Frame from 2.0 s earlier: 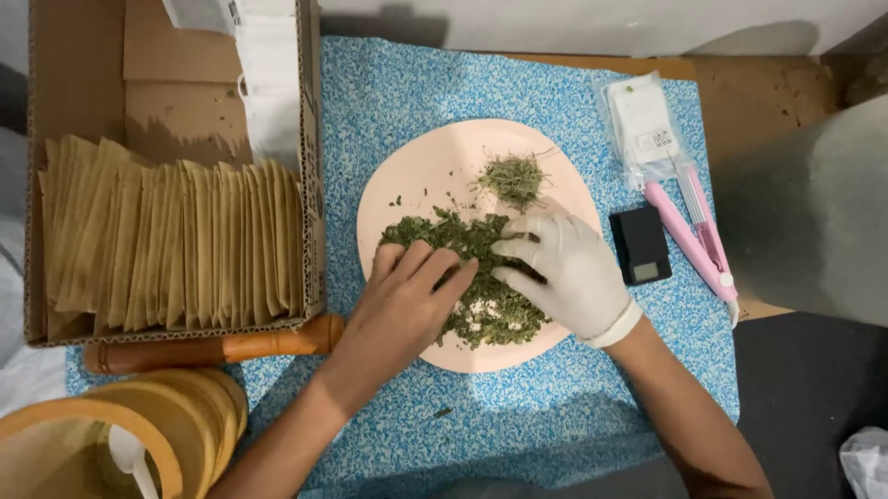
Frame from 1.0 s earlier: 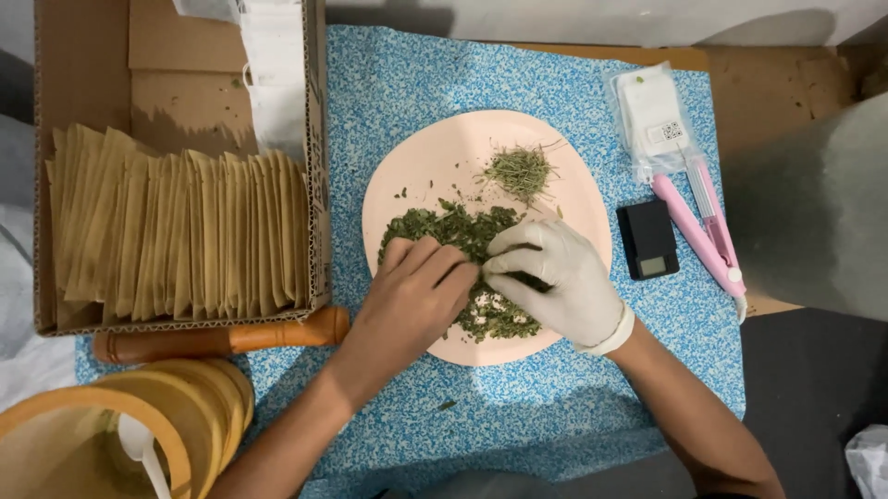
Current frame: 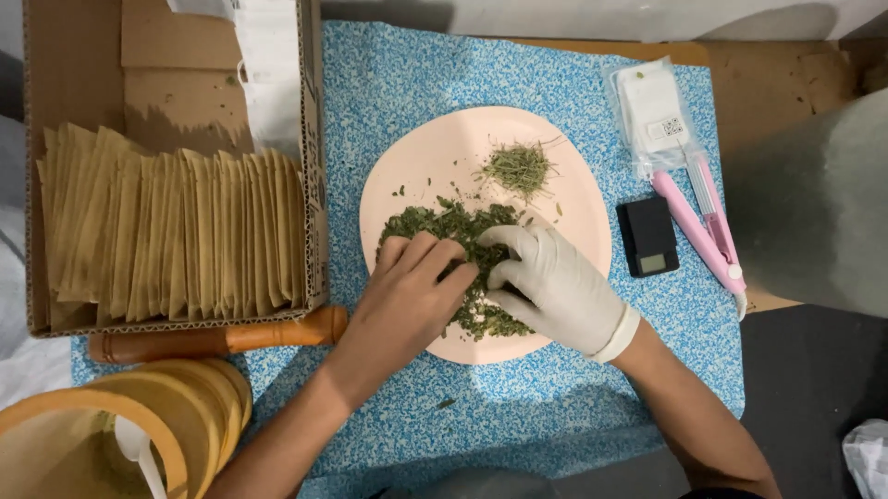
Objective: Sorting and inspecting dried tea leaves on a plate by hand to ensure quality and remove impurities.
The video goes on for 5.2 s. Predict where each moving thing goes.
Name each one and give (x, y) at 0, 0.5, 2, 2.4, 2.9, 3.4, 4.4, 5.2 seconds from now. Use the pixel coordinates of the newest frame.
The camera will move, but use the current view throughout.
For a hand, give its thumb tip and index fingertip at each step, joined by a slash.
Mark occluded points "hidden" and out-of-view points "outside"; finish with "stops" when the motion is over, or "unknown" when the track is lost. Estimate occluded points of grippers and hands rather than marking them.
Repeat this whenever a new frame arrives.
left hand: (463, 283)/(468, 283) (475, 294)/(474, 296) (474, 287)/(477, 283) (482, 288)/(479, 286) (477, 277)/(469, 292) (481, 290)/(480, 302) (498, 311)/(493, 307) (500, 305)/(498, 308)
right hand: (486, 289)/(499, 282) (481, 287)/(491, 281) (487, 269)/(491, 264) (489, 270)/(491, 266) (523, 250)/(519, 246) (526, 274)/(528, 268) (494, 278)/(502, 276) (501, 280)/(499, 271)

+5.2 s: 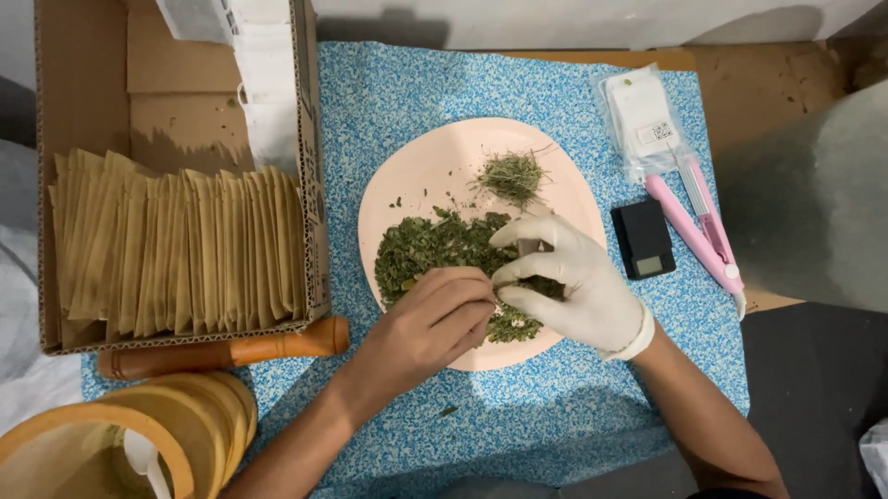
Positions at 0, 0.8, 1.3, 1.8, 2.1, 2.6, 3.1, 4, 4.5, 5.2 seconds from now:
left hand: (496, 313)/(495, 315) (503, 315)/(498, 318) (492, 307)/(492, 307) (489, 305)/(490, 303) (486, 300)/(484, 296) (488, 301)/(489, 293) (486, 287)/(486, 283) (490, 301)/(501, 280) (499, 308)/(496, 288) (514, 338)/(508, 307)
right hand: (497, 288)/(495, 279) (535, 176)/(532, 172) (502, 267)/(494, 259) (492, 289)/(488, 281) (509, 254)/(505, 254) (547, 177)/(546, 162) (495, 278)/(489, 274) (536, 233)/(538, 235) (541, 218)/(536, 230) (538, 298)/(534, 286)

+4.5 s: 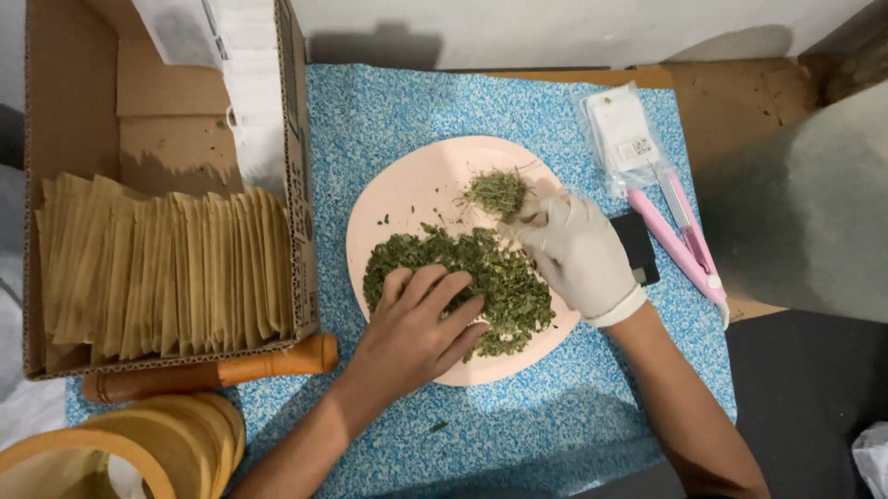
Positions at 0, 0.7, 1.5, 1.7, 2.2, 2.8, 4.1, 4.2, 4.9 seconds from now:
left hand: (484, 323)/(481, 304) (499, 353)/(494, 322) (499, 349)/(487, 326) (484, 333)/(491, 316) (478, 332)/(490, 330) (456, 296)/(462, 308) (458, 300)/(467, 302) (460, 303)/(467, 303) (469, 307)/(472, 307)
right hand: (525, 234)/(521, 245) (524, 313)/(519, 301) (517, 306)/(520, 298) (514, 305)/(517, 302) (481, 326)/(506, 315) (487, 294)/(484, 295) (492, 296)/(482, 283) (492, 293)/(483, 280) (516, 299)/(525, 298)

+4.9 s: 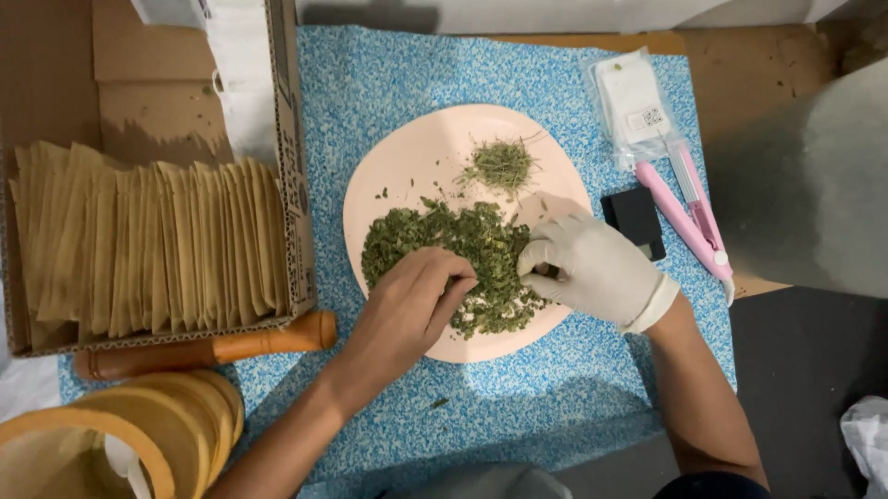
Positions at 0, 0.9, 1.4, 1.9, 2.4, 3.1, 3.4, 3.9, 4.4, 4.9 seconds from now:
left hand: (472, 282)/(475, 282) (485, 302)/(484, 296) (472, 280)/(474, 282) (481, 300)/(484, 298) (496, 322)/(498, 321) (493, 317)/(492, 319) (491, 317)/(495, 322) (495, 334)/(501, 316) stops
right hand: (519, 274)/(528, 274) (528, 253)/(527, 251) (545, 277)/(546, 255) (535, 274)/(532, 266) (495, 295)/(502, 293) (493, 291)/(498, 287) (504, 278)/(503, 264) (496, 300)/(503, 301) (499, 297)/(506, 295) (499, 294)/(500, 292)

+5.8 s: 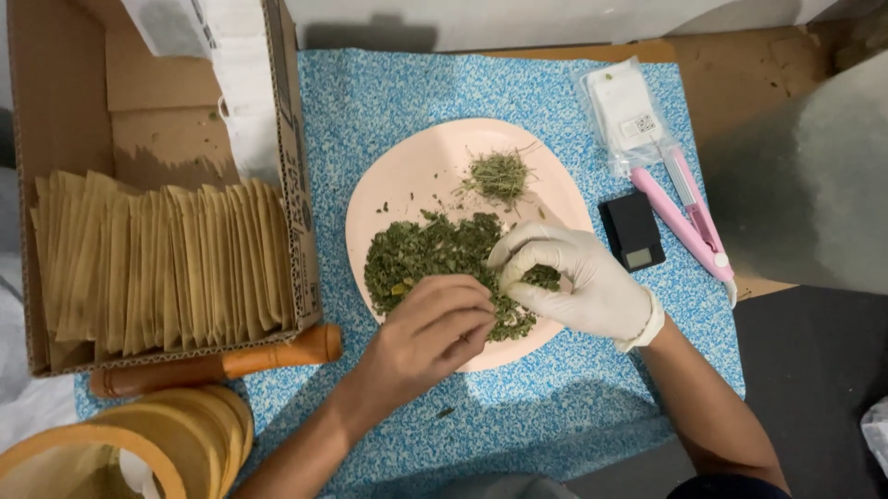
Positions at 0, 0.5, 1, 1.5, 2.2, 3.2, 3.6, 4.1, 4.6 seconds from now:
left hand: (490, 324)/(495, 324) (483, 324)/(484, 322) (474, 318)/(471, 316) (474, 305)/(472, 307) (475, 302)/(477, 308) (454, 279)/(460, 281) (457, 277)/(463, 279) (463, 293)/(465, 281) (462, 292)/(474, 275)
right hand: (507, 281)/(501, 286) (525, 239)/(520, 244) (519, 166)/(527, 158) (487, 297)/(485, 294) (485, 295)/(482, 283) (504, 227)/(493, 218) (457, 291)/(461, 282) (518, 201)/(525, 218) (501, 248)/(491, 237)

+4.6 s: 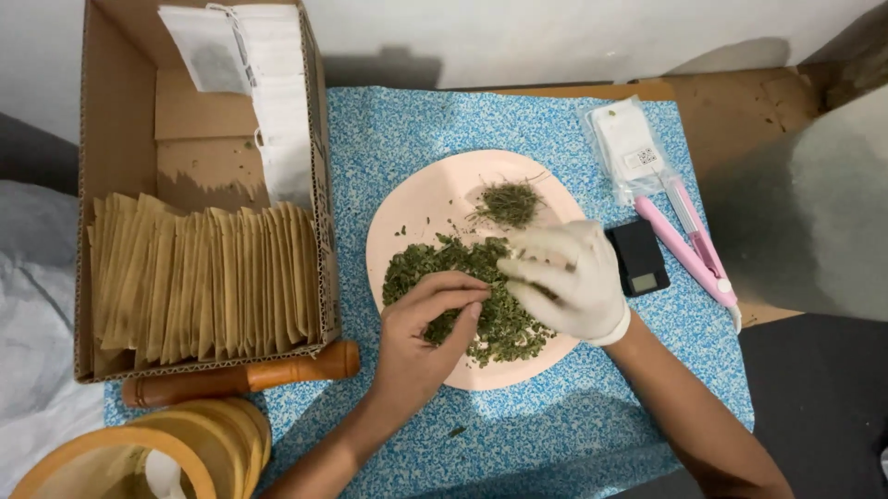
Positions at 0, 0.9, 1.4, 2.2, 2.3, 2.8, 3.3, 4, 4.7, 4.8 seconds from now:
left hand: (476, 311)/(488, 295) (475, 308)/(486, 293) (470, 300)/(469, 288) (470, 298)/(469, 293) (472, 301)/(471, 296) (491, 325)/(507, 319) (491, 321)/(494, 317) (492, 317)/(486, 313) (416, 275)/(416, 267) (415, 281)/(417, 270)
right hand: (513, 270)/(504, 259) (560, 222)/(559, 235) (521, 244)/(526, 246) (547, 305)/(547, 288) (545, 300)/(546, 288) (511, 325)/(511, 319) (501, 320)/(508, 316) (492, 313)/(497, 307) (506, 222)/(501, 226) (491, 259)/(483, 258)

